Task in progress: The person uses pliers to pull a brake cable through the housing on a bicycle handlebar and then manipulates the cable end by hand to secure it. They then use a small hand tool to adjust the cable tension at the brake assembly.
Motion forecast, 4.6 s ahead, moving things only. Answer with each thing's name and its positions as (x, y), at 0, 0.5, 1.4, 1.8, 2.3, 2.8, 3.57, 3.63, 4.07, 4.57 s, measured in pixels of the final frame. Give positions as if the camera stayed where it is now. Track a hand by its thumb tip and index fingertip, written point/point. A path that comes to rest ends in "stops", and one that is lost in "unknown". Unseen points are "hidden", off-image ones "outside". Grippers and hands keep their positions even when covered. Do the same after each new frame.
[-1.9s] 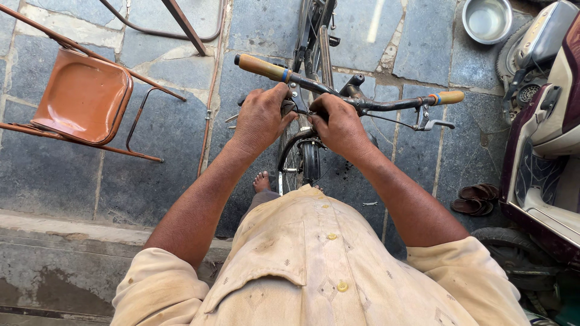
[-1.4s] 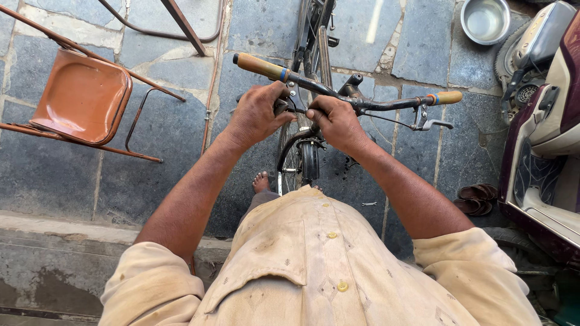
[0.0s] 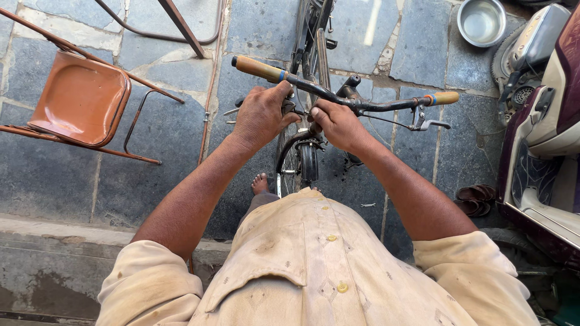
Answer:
black bicycle: (317, 93) (315, 92) (324, 103) (336, 116) (378, 105) (411, 179) (331, 195) (334, 191) (317, 179) (325, 175)
small metal pliers: hidden hidden (404, 207) (373, 212) (380, 269) (407, 280) hidden hidden hidden hidden
black cable housing: hidden hidden hidden hidden (411, 257) (411, 257) (411, 257) (411, 257) (411, 257) (408, 275)
thin steel brake cable: (303, 112) (301, 111) (322, 104) (322, 104) (322, 104) hidden hidden hidden hidden hidden
left hand: (298, 121)/(284, 98) (300, 120)/(286, 96) (299, 115)/(296, 95) (304, 104)/(305, 93) (345, 112)/(354, 97) (415, 269)/(420, 254) (350, 224)/(349, 213) (350, 222)/(347, 214) (320, 214)/(317, 207) (308, 229)/(305, 224)
right hand: (312, 110)/(313, 120) (305, 113)/(310, 116) (404, 205)/(405, 205) (370, 211)/(371, 210) (377, 264)/(380, 262) (397, 287)/(401, 287) (396, 322)/(405, 325) (402, 325)/outside outside (402, 292)/(405, 293)

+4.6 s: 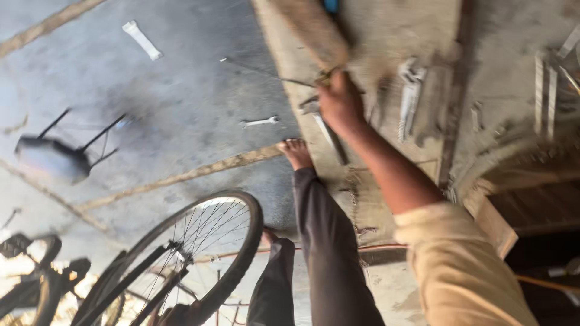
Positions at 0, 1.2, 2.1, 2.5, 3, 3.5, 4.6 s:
black bicycle: (100, 294) outside outside stops
black cable housing: (290, 81) outside outside outside outside outside outside
small brown oil bottle with nozzle: (326, 80) outside hidden hidden hidden hidden hidden
left hand: (203, 301)/(197, 301) outside outside outside outside outside outside
right hand: (329, 88)/(333, 76) outside unknown

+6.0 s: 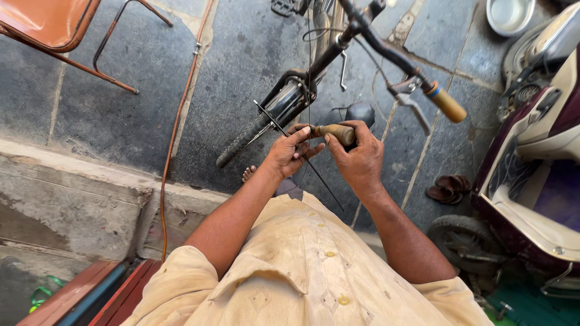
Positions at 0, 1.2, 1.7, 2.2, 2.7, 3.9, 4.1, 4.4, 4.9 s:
black cable housing: (300, 153) (265, 228) (256, 211) (265, 200) (263, 209) (266, 216) stops
small brown oil bottle with nozzle: (337, 134) (294, 224) (307, 208) (317, 204) (333, 198) (348, 195) (348, 195) (348, 194) (343, 190)
thin steel brake cable: (309, 109) (283, 154) (301, 165) (323, 177) (357, 160) (374, 169) stops
left hand: (307, 129)/(309, 128) (280, 221)/(282, 221) (275, 209)/(277, 209) (281, 207)/(284, 204) (278, 209)/(271, 195) (278, 217)/(278, 208) stops
right hand: (329, 135)/(341, 125) (288, 228)/(295, 217) (305, 217)/(310, 202) (306, 202)/(306, 199) (321, 193)/(323, 192) (332, 192)/(333, 191) (332, 192)/(334, 191) (331, 192)/(333, 191) (327, 187)/(330, 186)

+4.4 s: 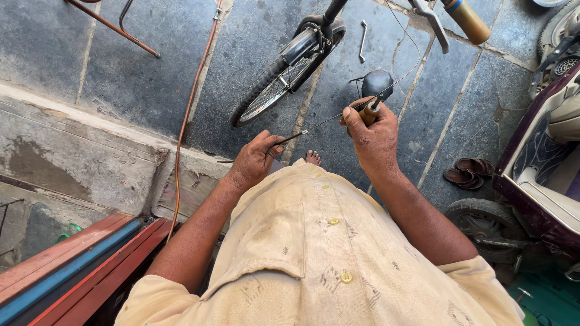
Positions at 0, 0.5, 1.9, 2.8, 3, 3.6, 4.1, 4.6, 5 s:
black cable housing: (269, 147) (269, 146) (248, 153) (250, 149) (253, 146) (230, 148) (254, 129) (257, 120) (259, 112)
small brown oil bottle with nozzle: (367, 114) (361, 115) (343, 120) (336, 121) (346, 111) (320, 125) (314, 118) (303, 119) (303, 116)
thin steel brake cable: (403, 78) (403, 79) (381, 71) hidden hidden (361, 84) (382, 52) (389, 29) (395, 30)
left hand: (283, 147)/(284, 141) (285, 144)/(284, 138) (283, 142)/(280, 136) (287, 136)/(283, 131) (285, 135)/(282, 131) (285, 131)/(280, 126) (226, 148)/(222, 137) (216, 143)/(212, 139) (198, 129)/(204, 119)
right hand: (346, 111)/(349, 112) (342, 110)/(345, 111) (332, 108)/(336, 108) (330, 103)/(333, 102) (337, 92)/(339, 93) (312, 103)/(313, 103) (306, 97)/(304, 97) (295, 100)/(296, 100) (298, 95)/(299, 97)

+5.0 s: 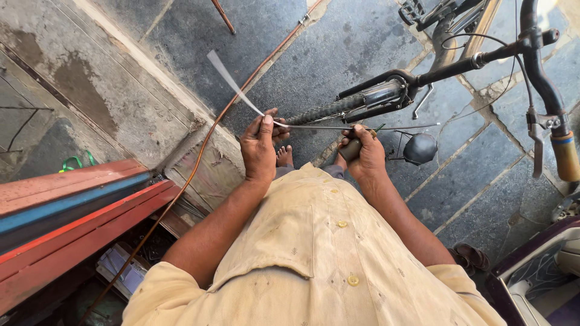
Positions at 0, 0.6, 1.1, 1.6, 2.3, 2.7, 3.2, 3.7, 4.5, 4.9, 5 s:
black cable housing: (322, 128) (323, 124) (320, 126) (326, 127) (330, 128) (332, 128) (334, 130) (334, 133) (280, 141) (289, 148) (291, 151)
small brown oil bottle with nozzle: (353, 148) (356, 148) (355, 149) (352, 150) (354, 149) (351, 151) (351, 152) (351, 154) (357, 166) stops
thin steel brake cable: (471, 112) (473, 119) (473, 116) (470, 123) (470, 123) (466, 124) (465, 126) (456, 127) (409, 124) (394, 123) (395, 124)
left hand: (269, 118)/(276, 112) (273, 116)/(276, 111) (261, 115)/(268, 113) (271, 115)/(277, 108) (264, 111)/(271, 106) (280, 116)/(285, 112) (276, 116)/(284, 112) (281, 118)/(293, 111) (275, 114)/(295, 117) (286, 116)/(316, 118) (293, 118)/(319, 121)
right hand: (358, 128)/(357, 129) (359, 127)/(360, 128) (361, 127)/(360, 128) (357, 128)/(356, 129) (362, 129)/(360, 131) (358, 129)/(356, 130) (356, 131)/(355, 132) (356, 133)/(355, 133) (357, 148)/(355, 152) (352, 146)/(352, 147) (351, 147)/(351, 149)

